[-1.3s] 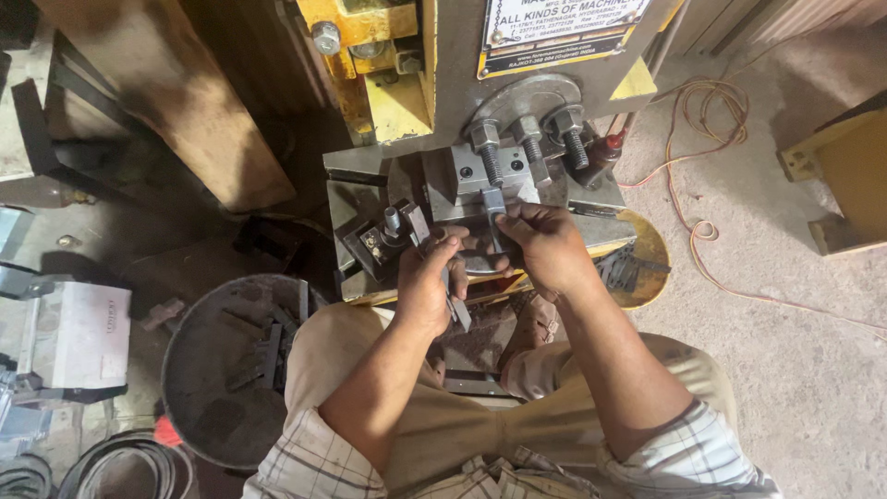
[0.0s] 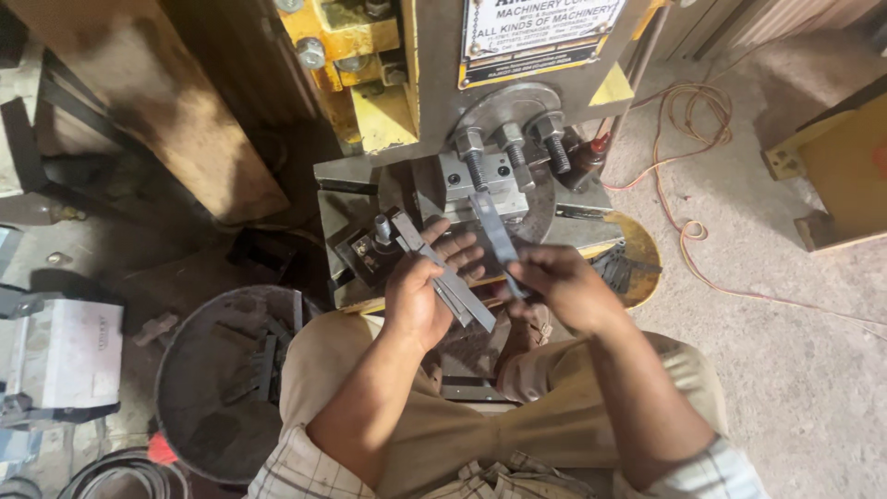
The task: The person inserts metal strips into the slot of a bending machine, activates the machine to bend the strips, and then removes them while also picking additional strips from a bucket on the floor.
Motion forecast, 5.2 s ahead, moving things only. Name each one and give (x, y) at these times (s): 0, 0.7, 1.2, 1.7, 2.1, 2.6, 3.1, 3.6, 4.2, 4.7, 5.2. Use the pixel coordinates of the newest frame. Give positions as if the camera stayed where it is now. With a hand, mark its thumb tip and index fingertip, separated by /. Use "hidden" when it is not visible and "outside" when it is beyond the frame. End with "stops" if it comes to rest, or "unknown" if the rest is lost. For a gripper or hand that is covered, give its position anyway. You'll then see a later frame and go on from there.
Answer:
bunch of flat metal strips: (439, 273) (455, 274) (436, 272) (432, 269) (439, 265) (435, 268) (436, 268) (446, 243) (423, 258) (438, 268) (440, 267)
flat metal strip: (498, 244) (480, 280) (478, 296) (464, 303) (498, 236) (486, 225) (488, 226) (491, 228) (485, 243) (493, 247) (488, 227)
left hand: (436, 266)/(447, 222) (463, 263)/(473, 218) (452, 255)/(461, 245) (440, 237)/(450, 241) (456, 246)/(468, 236) (450, 248)/(464, 231) (450, 246)/(468, 231) (484, 246)/(491, 256) (437, 232)/(450, 237) (461, 249)/(465, 235) (461, 251)/(463, 225)
right hand: (517, 265)/(508, 277) (502, 324)/(498, 317) (512, 297)/(502, 314) (475, 331)/(484, 341) (515, 250)/(513, 282) (488, 216)/(482, 237) (489, 218)/(482, 235) (520, 205)/(495, 232) (527, 247)/(515, 260) (509, 275)/(498, 284) (494, 234)/(485, 244)

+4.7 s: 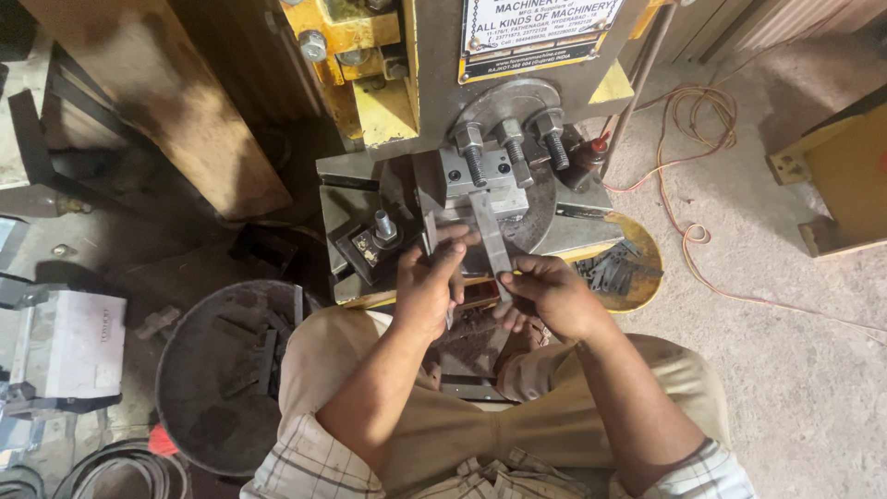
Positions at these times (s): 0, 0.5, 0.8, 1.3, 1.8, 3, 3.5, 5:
bunch of flat metal strips: (437, 266) (439, 265) (437, 263) (434, 267) (435, 270) (451, 283) (446, 268) (437, 262)
flat metal strip: (492, 245) (487, 225) (486, 226) (489, 233) hidden hidden hidden hidden
flat metal strip: hidden hidden hidden hidden hidden (493, 258) (499, 234) (485, 230)
left hand: (460, 247)/(464, 233) (459, 249)/(463, 223) (459, 249)/(462, 222) (445, 242)/(456, 223) (428, 236)/(447, 217) (462, 247)/(472, 220) (466, 240)/(474, 225) (463, 237)/(467, 238)
right hand: (508, 273)/(497, 282) (492, 232)/(484, 242) (492, 231)/(482, 243) (495, 224)/(483, 236) (591, 272)/(577, 276) (514, 296)/(520, 286) (517, 255)/(501, 269) (514, 213)/(486, 232)

